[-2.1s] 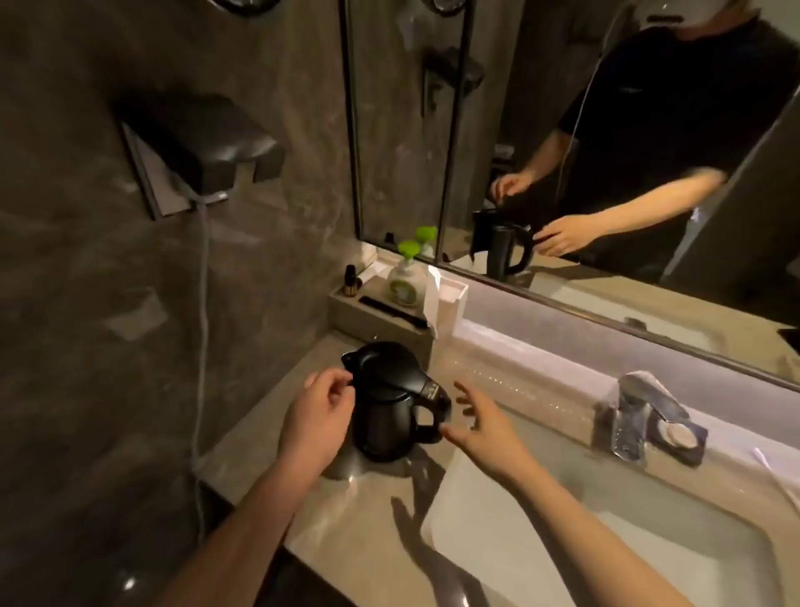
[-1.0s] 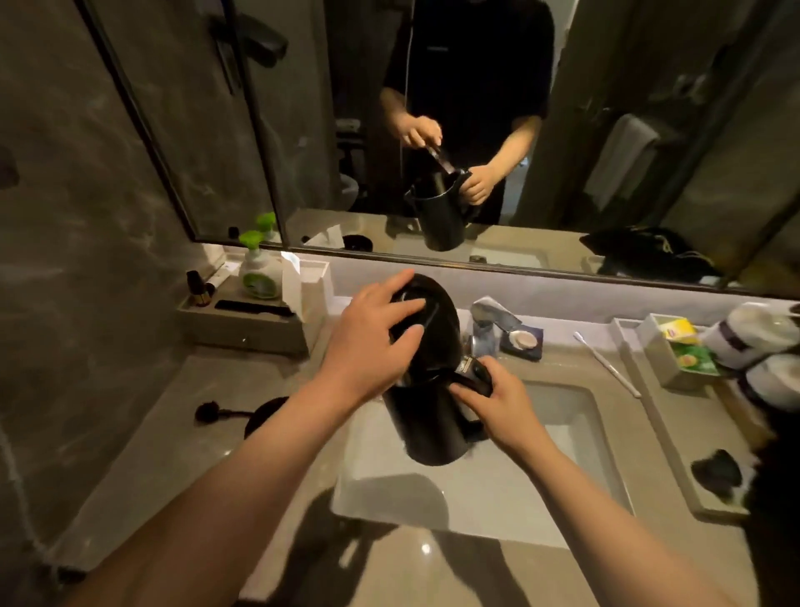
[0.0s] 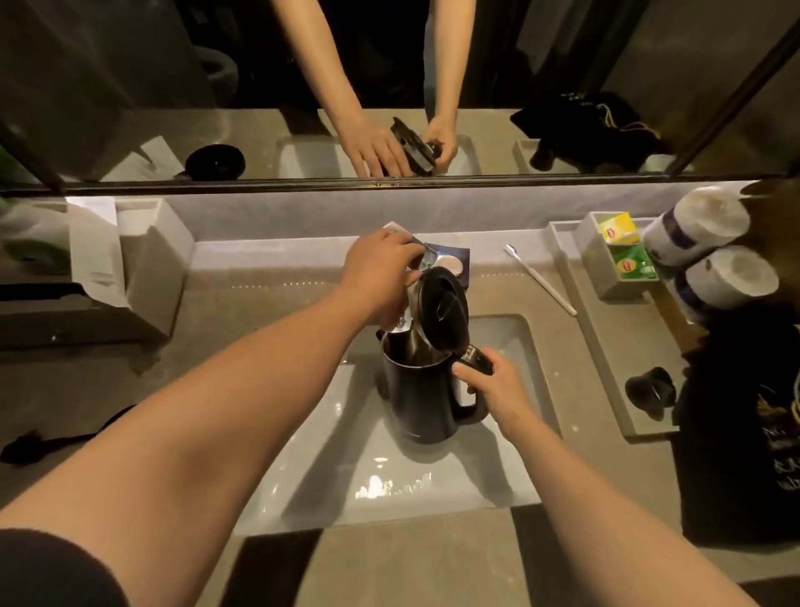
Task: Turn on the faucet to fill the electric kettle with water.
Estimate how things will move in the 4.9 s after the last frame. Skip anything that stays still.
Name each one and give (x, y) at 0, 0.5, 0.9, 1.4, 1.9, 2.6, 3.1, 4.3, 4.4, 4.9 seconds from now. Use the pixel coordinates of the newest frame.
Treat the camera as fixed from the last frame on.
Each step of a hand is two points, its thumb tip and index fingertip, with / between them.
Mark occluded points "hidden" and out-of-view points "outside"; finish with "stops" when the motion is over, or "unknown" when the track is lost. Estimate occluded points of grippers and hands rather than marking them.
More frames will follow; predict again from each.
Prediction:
left hand: (415, 273)/(421, 252) (409, 251)/(413, 240) (392, 270)/(400, 242) (387, 274)/(400, 241) (385, 280)/(400, 239) (388, 281)/(400, 237) (387, 284)/(398, 237) stops

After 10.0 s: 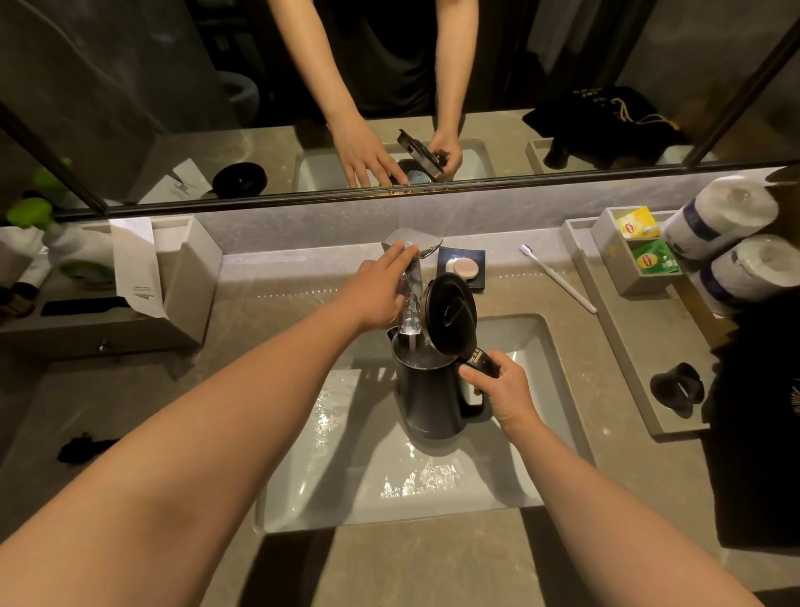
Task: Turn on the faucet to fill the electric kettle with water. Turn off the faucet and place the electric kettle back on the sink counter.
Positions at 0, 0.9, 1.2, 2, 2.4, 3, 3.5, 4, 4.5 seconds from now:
black electric kettle: (432, 382) (431, 381) (429, 381) (486, 399) (522, 404) (377, 413) (77, 469) (78, 455) (87, 452)
left hand: (399, 294)/(411, 243) (394, 286)/(415, 241) (391, 285)/(416, 242) (458, 339)/(457, 304) (488, 351)/(482, 310) (315, 380)/(336, 355) outside outside/(2, 428) (21, 453)/(17, 421)
right hand: (460, 369)/(468, 368) (459, 368)/(465, 366) (458, 370)/(467, 370) (521, 407)/(529, 402) (582, 407)/(584, 397) (442, 407)/(447, 381) (147, 426)/(140, 406) (132, 420)/(131, 405) (155, 414)/(146, 405)

